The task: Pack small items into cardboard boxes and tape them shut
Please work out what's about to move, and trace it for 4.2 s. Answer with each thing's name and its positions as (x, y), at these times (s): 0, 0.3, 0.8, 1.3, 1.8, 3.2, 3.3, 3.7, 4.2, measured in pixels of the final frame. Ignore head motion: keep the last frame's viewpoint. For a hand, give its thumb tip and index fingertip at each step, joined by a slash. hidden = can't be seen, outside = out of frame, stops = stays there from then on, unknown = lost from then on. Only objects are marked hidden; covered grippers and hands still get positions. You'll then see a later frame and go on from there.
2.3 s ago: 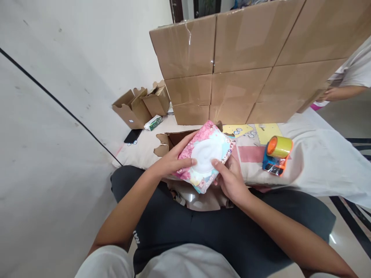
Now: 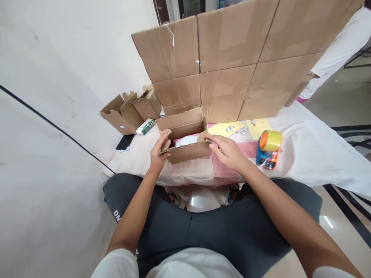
small cardboard box: (184, 139) (185, 142) (186, 141) (189, 139) (183, 138) (175, 140) stops
orange and blue tape dispenser with yellow roll: (269, 149) (269, 149) (269, 149) (269, 149) (265, 147) hidden hidden (252, 140) (252, 140)
clear tape strip: hidden hidden hidden hidden hidden (225, 173) (218, 169) (199, 163) (198, 158)
left hand: (171, 154)/(167, 133) (165, 144)/(152, 130) (167, 142)/(171, 136) (185, 150)/(183, 137) (183, 148)/(178, 135) (212, 174)/(212, 181) (209, 170)/(210, 178) (202, 168)/(203, 170) (201, 165)/(202, 163)
right hand: (212, 142)/(205, 135) (211, 136)/(209, 122) (213, 124)/(214, 112) (211, 132)/(208, 122) (257, 143)/(266, 144) unknown

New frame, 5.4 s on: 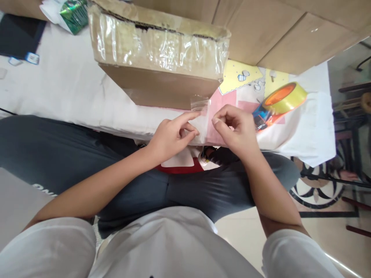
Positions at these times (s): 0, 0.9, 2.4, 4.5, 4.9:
small cardboard box: (159, 58) (163, 58) outside stops
cardboard box with notched flaps: (23, 8) (23, 8) (23, 8) hidden (156, 101)
green and white carton: (68, 15) (68, 15) (68, 15) outside (160, 107)
clear tape strip: (200, 117) (158, 26) hidden hidden hidden
left hand: (198, 134)/(203, 116) (153, 79)/(164, 50) (152, 76)/(157, 74) unknown
right hand: (210, 122)/(215, 127) (157, 19)/(172, 27) (325, 103)/(345, 111) unknown

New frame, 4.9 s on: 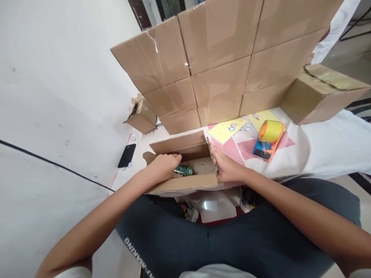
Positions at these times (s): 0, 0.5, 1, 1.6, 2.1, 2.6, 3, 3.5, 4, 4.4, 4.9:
cardboard box with notched flaps: (183, 164) (183, 167) (181, 168) (180, 159) (179, 161) (178, 164) (176, 166) (182, 166) (185, 156) (176, 152) (176, 152)
green and white carton: (183, 170) (189, 168) (202, 170) (191, 168) (191, 168) (191, 168) (191, 168) hidden hidden hidden hidden
orange and blue tape dispenser with yellow roll: (269, 140) (269, 140) (269, 140) (269, 140) (269, 140) (269, 140) (269, 140) (269, 140) (265, 141) (227, 152) (219, 169)
left hand: (182, 174)/(178, 164) (183, 177)/(184, 165) (190, 176)/(195, 163) (188, 196)/(184, 193) unknown

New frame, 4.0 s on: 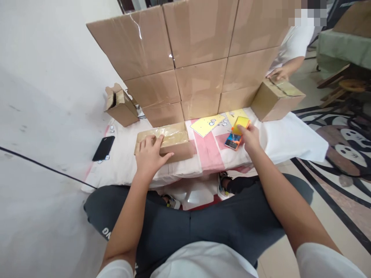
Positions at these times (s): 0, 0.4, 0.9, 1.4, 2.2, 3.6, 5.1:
cardboard box with notched flaps: (167, 144) (158, 139) stops
orange and blue tape dispenser with yellow roll: (237, 133) (205, 139) (198, 155) (203, 149) (211, 138) (210, 144) (204, 159)
clear tape strip: hidden hidden hidden (204, 168) (202, 164) (202, 171) (203, 181)
left hand: (171, 152)/(162, 136) (174, 159)/(171, 150) (197, 162)/(198, 166) (205, 174)/(202, 180) (200, 169)/(195, 180) (203, 169)/(193, 183) (204, 180)/(196, 194)
right hand: (238, 125)/(239, 125) (203, 136)/(203, 133) (203, 148)/(197, 147) unknown

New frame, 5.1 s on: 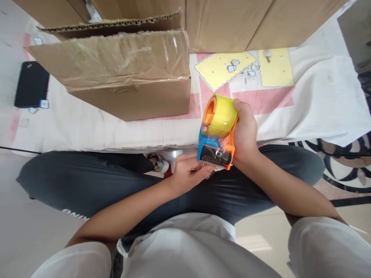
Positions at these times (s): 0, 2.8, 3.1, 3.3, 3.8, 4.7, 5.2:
orange and blue tape dispenser with yellow roll: (219, 131) hidden (254, 91) (273, 73) (250, 85) stops
clear tape strip: (212, 167) (206, 168) (210, 166) (209, 163) (202, 142) (198, 142) (180, 140)
left hand: (213, 166)/(195, 178) (221, 166)/(190, 172) (219, 161)/(193, 171) (213, 158)/(203, 171) (200, 151)/(198, 158) (194, 139)/(195, 138) (177, 139)/(181, 134)

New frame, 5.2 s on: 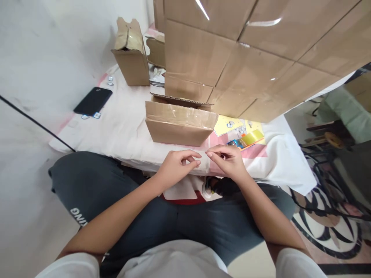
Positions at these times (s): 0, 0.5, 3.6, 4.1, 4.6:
clear tape strip: (202, 163) (193, 119) stops
left hand: (199, 162)/(201, 159) (172, 122)/(173, 126) (179, 125)/(184, 115) stops
right hand: (207, 153)/(206, 156) (217, 112)/(220, 118) unknown

